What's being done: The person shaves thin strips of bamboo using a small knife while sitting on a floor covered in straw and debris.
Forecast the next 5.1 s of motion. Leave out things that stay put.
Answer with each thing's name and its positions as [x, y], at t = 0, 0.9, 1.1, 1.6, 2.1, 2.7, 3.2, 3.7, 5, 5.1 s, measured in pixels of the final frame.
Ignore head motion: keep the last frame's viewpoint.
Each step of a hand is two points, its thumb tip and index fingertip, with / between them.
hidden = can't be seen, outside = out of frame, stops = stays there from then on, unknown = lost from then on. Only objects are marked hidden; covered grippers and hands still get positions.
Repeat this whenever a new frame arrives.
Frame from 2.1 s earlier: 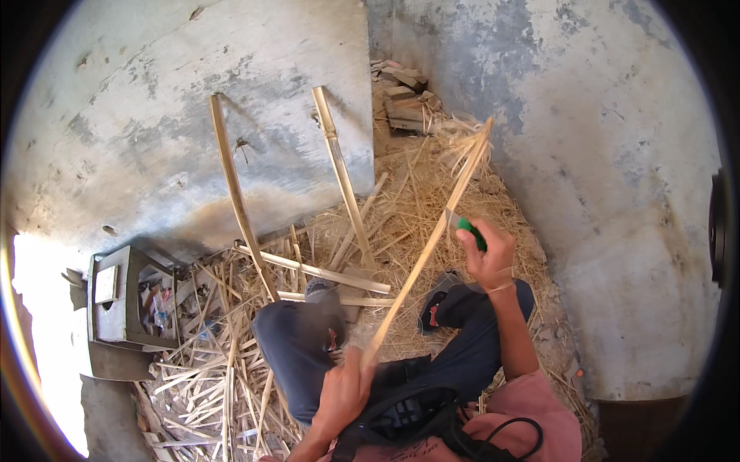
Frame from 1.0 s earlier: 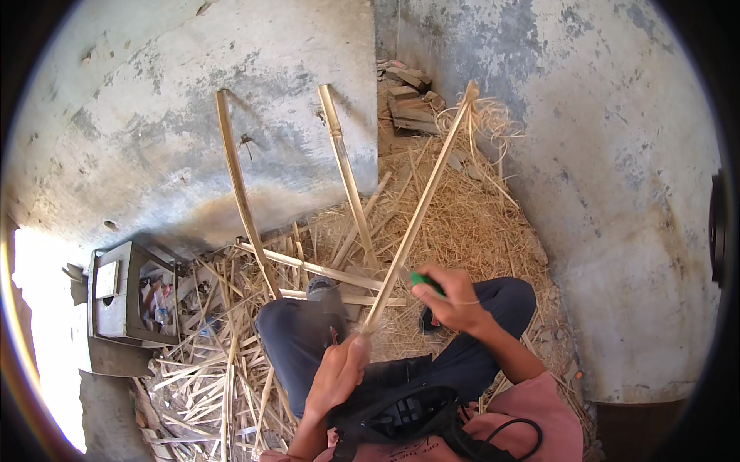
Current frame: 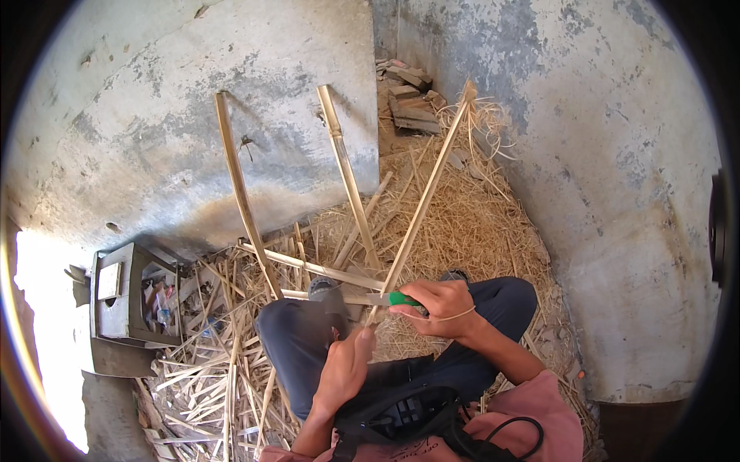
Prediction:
long bamboo strip with frayed end: [423, 208] [420, 234] [418, 238] [416, 256] [412, 253] [368, 235] [394, 203] [421, 203] [430, 212] [429, 214]
small green-handled knife: [397, 298] [435, 249] [437, 241] [467, 184] [464, 173] [501, 225] [442, 262] [395, 304] [414, 285] [421, 276]
left hand: [364, 330]/[368, 349] [357, 350]/[361, 367] [355, 353]/[360, 371] [355, 366]/[358, 379] [352, 368]/[354, 379] [326, 346]/[335, 367] [351, 327]/[347, 337] [370, 332]/[354, 333] [368, 345]/[357, 351] [368, 347]/[357, 353]
right hand: [392, 311]/[401, 294] [424, 262]/[435, 251] [429, 251]/[439, 241] [460, 190]/[468, 189] [457, 178]/[465, 178] [496, 226]/[502, 224] [433, 272]/[436, 260] [389, 318]/[396, 298] [407, 294]/[418, 278] [415, 282]/[427, 268]

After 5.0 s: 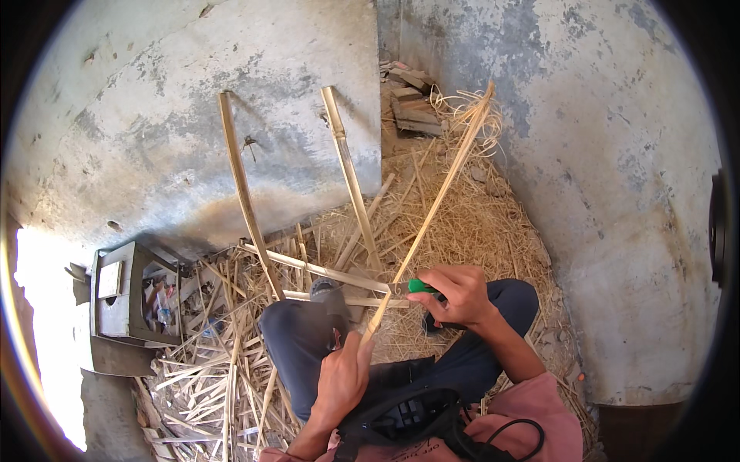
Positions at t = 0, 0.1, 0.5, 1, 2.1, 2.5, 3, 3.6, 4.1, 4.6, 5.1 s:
long bamboo strip with frayed end: [432, 214] [431, 216] [427, 241] [420, 266] [432, 213] [432, 215] [427, 240] [427, 276] [397, 253] [406, 263] [402, 247]
small green-handled knife: [416, 286] [423, 277] [457, 236] [532, 169] [399, 315] [406, 301] [445, 248] [513, 164] [451, 210] [443, 219] [468, 213]
left hand: [370, 346]/[359, 352] [370, 349]/[359, 354] [364, 363]/[354, 367] [357, 376]/[344, 379] [377, 344]/[358, 343] [370, 344]/[360, 347] [366, 364]/[353, 368] [359, 382]/[352, 388] [341, 350]/[354, 375] [344, 352]/[349, 374] [349, 339]/[346, 355]
right hand: [410, 295]/[420, 280] [418, 284]/[429, 270] [446, 242]/[454, 235] [518, 165]/[520, 170] [392, 329]/[401, 308] [399, 313]/[413, 296] [434, 260]/[445, 250] [505, 163]/[504, 166] [439, 215]/[436, 189] [439, 227]/[437, 211] [451, 214]/[459, 196]

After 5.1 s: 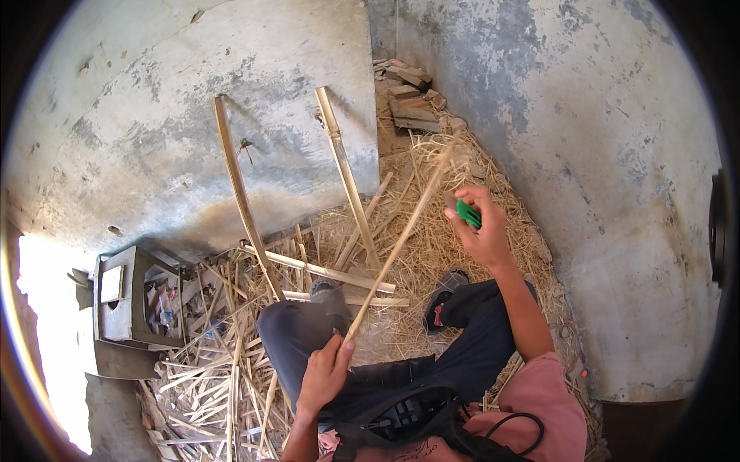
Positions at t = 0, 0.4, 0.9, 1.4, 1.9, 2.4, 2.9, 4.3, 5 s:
long bamboo strip with frayed end: [399, 246] [406, 208] [414, 198] [415, 193] [413, 199] [413, 206] [414, 205] [423, 213] [397, 226]
small green-handled knife: [465, 211] [409, 266] [392, 286] [392, 283] [397, 272] [398, 272] [399, 269] [442, 228] [422, 245]
left hand: [347, 339]/[345, 355] [354, 325]/[358, 348] [372, 318]/[360, 324] [371, 320]/[356, 328] [368, 324]/[354, 333] [366, 329]/[352, 335] [364, 329]/[351, 336] [377, 316]/[377, 314] [360, 324]/[372, 329]
right hand: [447, 213]/[455, 194] [406, 276]/[410, 260] [390, 300]/[394, 285] [388, 297]/[394, 281] [393, 285]/[401, 271] [395, 283]/[404, 271] [396, 279]/[406, 267] [433, 238]/[443, 226] [415, 250]/[420, 238]

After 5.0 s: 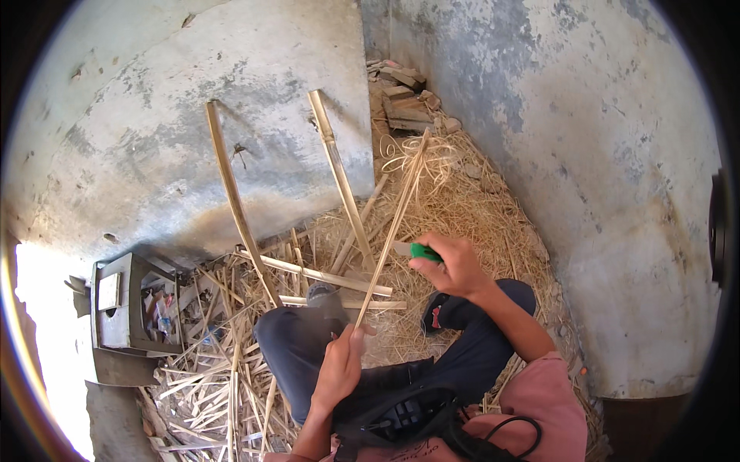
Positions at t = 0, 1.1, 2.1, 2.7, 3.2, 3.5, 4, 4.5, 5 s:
long bamboo strip with frayed end: [393, 231] [412, 236] [401, 204] [401, 203] [398, 210] [398, 212] [400, 241] [391, 275] [393, 240]
small green-handled knife: [419, 251] [442, 232] [390, 285] [386, 284] [388, 281] [391, 276] [423, 232] [480, 183] [428, 241]
left hand: [358, 331]/[370, 334] [371, 328]/[365, 333] [360, 310]/[371, 322] [362, 304]/[369, 321] [362, 310]/[365, 324] [360, 313]/[363, 326] [361, 340]/[361, 346] [347, 360]/[351, 372] [354, 322]/[371, 349]
right hand: [412, 256]/[417, 243] [414, 241]/[420, 241] [387, 298]/[393, 281] [383, 297]/[391, 283] [384, 292]/[393, 279] [388, 286]/[395, 274] [414, 243]/[421, 235] [467, 186]/[472, 188] [410, 248]/[415, 229]

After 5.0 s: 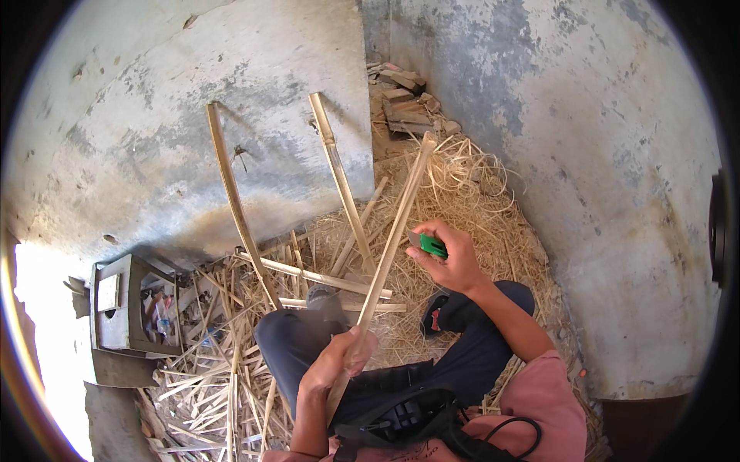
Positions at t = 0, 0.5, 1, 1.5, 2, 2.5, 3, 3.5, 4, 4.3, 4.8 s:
long bamboo strip with frayed end: [393, 243] [409, 248] [405, 255] [386, 227] [400, 200] [391, 199] [392, 207] [397, 200] [400, 198] [399, 206] [401, 228]
small green-handled knife: [428, 244] [439, 237] [451, 232] [430, 248] [382, 305] [386, 284] [389, 296] [378, 310] [384, 293] [395, 269] [419, 241]
left hand: [353, 325]/[371, 351] [366, 334]/[377, 342] [375, 351]/[362, 330] [358, 339]/[349, 344] [370, 325]/[362, 322] [367, 321]/[358, 326] [365, 325]/[348, 328] [368, 323]/[350, 326] [364, 320]/[351, 327] [362, 325]/[351, 332] [356, 347]/[345, 352]
right hand: [410, 250]/[414, 232] [430, 240]/[422, 222] [437, 232]/[433, 217] [414, 261]/[419, 240] [380, 319]/[382, 300] [382, 299]/[386, 283] [385, 307]/[389, 291] [377, 321]/[379, 305] [380, 306]/[386, 290] [389, 284]/[396, 267] [414, 247]/[421, 235]

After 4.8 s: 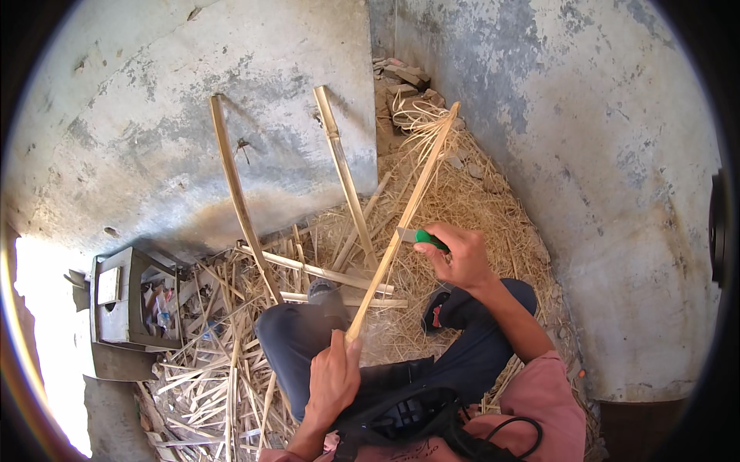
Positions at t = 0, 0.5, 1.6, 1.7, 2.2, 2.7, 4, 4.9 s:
long bamboo strip with frayed end: [405, 223] [415, 256] [402, 190] [402, 190] [397, 191] [397, 194] [398, 213] [407, 272]
small green-handled knife: [423, 237] [485, 177] [382, 298] [380, 300] [378, 298] [381, 289] [395, 274] [473, 179]
left hand: [358, 343]/[347, 348] [350, 367]/[347, 371] [366, 316]/[366, 318] [366, 316]/[361, 317] [362, 312]/[356, 319] [360, 316]/[355, 325] [352, 336]/[362, 343] [351, 370]/[353, 382]
right hand: [418, 242]/[425, 230] [483, 177]/[481, 175] [380, 310]/[383, 293] [379, 311]/[382, 295] [377, 310]/[381, 293] [377, 301]/[384, 284] [392, 285]/[400, 269] [469, 181]/[470, 184]

